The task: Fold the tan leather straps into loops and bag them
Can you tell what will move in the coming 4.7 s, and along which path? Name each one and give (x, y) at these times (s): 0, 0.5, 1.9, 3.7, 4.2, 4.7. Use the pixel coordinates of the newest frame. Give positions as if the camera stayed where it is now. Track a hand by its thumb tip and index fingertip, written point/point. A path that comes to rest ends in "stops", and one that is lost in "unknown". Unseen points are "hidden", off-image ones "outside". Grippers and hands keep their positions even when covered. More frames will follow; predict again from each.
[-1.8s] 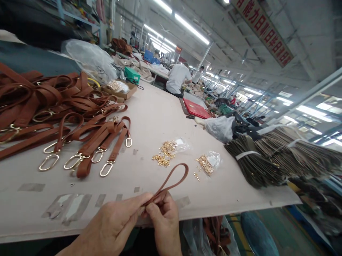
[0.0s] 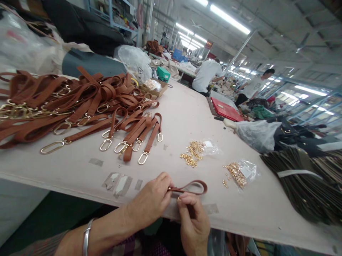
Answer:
tan leather strap with gold clasp: (115, 126) (115, 126) (115, 126) hidden hidden (207, 225)

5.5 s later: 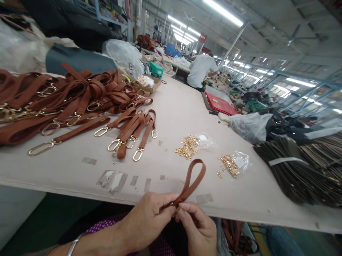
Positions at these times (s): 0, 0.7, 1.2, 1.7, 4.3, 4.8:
tan leather strap with gold clasp: (187, 188) (191, 187) (183, 179) (175, 173) (283, 253) hidden
left hand: (178, 209)/(186, 221) (176, 200)/(191, 194) unknown
right hand: (180, 212)/(180, 212) (188, 195)/(191, 199) (226, 179)/(219, 173) (219, 183)/(217, 183) (263, 245)/(259, 248) (224, 205)/(225, 197)

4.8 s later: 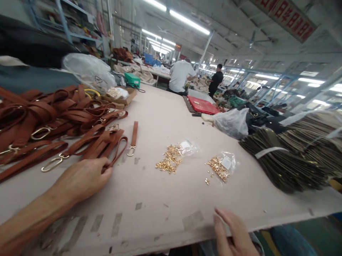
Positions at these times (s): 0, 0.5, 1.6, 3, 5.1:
tan leather strap with gold clasp: (116, 153) (108, 154) (154, 206) (163, 196) outside
left hand: (107, 165)/(107, 171) (105, 172)/(105, 177) (139, 234)/(155, 230) (146, 212)/(155, 196) unknown
right hand: (216, 224)/(215, 213) (175, 174)/(174, 176) (144, 237)/(144, 236) (209, 182)/(207, 180) outside

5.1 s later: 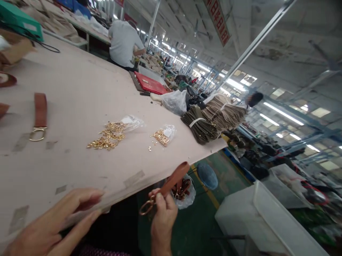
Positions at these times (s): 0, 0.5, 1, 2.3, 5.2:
tan leather strap with gold clasp: outside outside outside (87, 172) (113, 172)

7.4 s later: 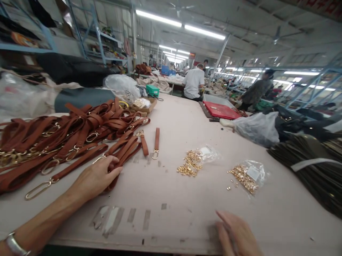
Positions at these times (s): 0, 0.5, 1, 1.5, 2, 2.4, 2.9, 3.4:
tan leather strap with gold clasp: (122, 151) (107, 158) (131, 179) (172, 200) (174, 204) (193, 211) hidden hidden
left hand: (121, 168)/(118, 165) (106, 166)/(109, 169) (131, 200)/(136, 186) (164, 230)/(171, 223) (164, 228)/(175, 221) (171, 233)/(182, 227) unknown

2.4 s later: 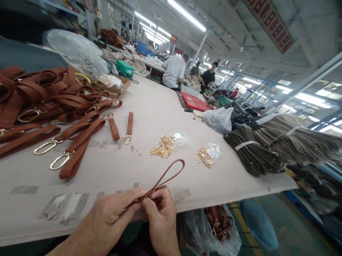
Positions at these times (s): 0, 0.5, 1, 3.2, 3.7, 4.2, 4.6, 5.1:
tan leather strap with gold clasp: (113, 129) (113, 129) (113, 129) (116, 134) (113, 141) (102, 177) (102, 192) (106, 196)
right hand: (145, 200)/(148, 202) (197, 166)/(195, 163) (195, 165)/(195, 165) unknown

